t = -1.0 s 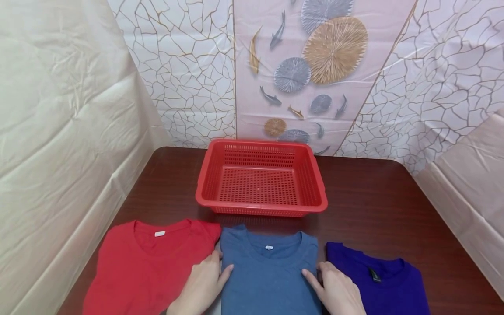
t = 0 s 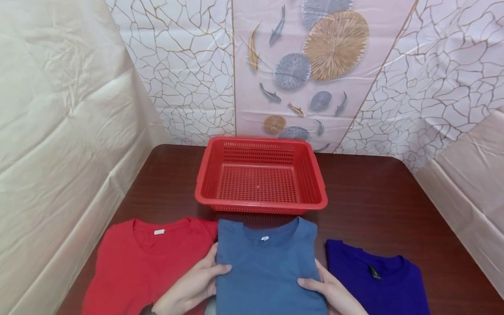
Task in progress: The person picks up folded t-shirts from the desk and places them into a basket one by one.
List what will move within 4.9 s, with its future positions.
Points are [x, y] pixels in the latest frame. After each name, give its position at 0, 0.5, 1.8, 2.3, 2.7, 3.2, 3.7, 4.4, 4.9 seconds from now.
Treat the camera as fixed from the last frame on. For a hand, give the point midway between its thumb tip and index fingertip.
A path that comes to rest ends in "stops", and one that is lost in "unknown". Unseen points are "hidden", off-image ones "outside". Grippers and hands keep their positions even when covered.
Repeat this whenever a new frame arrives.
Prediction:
folded slate blue t-shirt: [268, 277] [269, 253] [264, 177] [262, 183] stops
left hand: [234, 250] [228, 220] [238, 165] [236, 173] [248, 176] [249, 199] [249, 195] [211, 206] [121, 236]
right hand: [303, 260] [311, 233] [294, 167] [294, 174] [288, 179] [282, 199] [282, 197] [237, 225] [224, 239]

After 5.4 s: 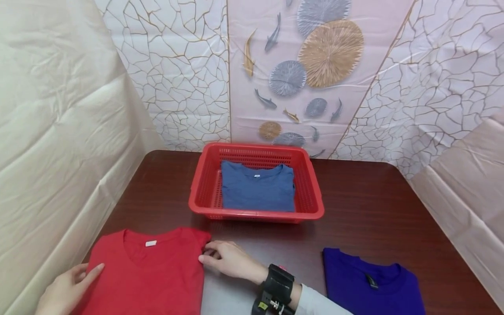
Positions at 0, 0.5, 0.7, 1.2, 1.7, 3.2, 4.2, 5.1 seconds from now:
folded red t-shirt: [143, 282] [142, 281] [139, 283] [140, 285] [151, 276] [245, 195] [257, 183] [255, 186]
left hand: [102, 263] [109, 272] [109, 266] [108, 263] [112, 253] [212, 173] [230, 168] [241, 195]
right hand: [206, 256] [188, 265] [181, 268] [188, 263] [205, 254] [288, 185] [296, 170] [276, 201]

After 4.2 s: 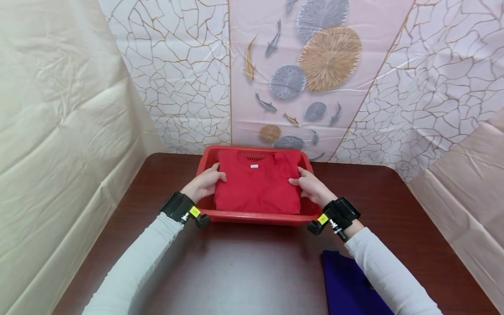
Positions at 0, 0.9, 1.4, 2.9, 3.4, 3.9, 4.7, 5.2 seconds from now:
folded indigo t-shirt: [361, 296] [361, 296] [361, 296] [361, 296] [368, 302] [359, 300] [354, 259] [312, 221]
left hand: [230, 170] [241, 197] [250, 194] [322, 266] [333, 264] [327, 257] [322, 215] [287, 186]
right hand: [296, 172] [276, 203] [280, 193] [415, 283] [397, 282] [389, 274] [384, 235] [344, 198]

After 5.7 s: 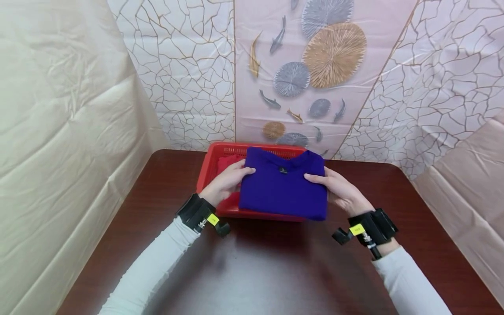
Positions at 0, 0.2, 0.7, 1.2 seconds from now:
folded indigo t-shirt: [283, 186] [274, 182] [264, 184] [263, 187]
left hand: [261, 166] [253, 163] [244, 167] [239, 168]
right hand: [311, 170] [301, 166] [296, 169] [294, 171]

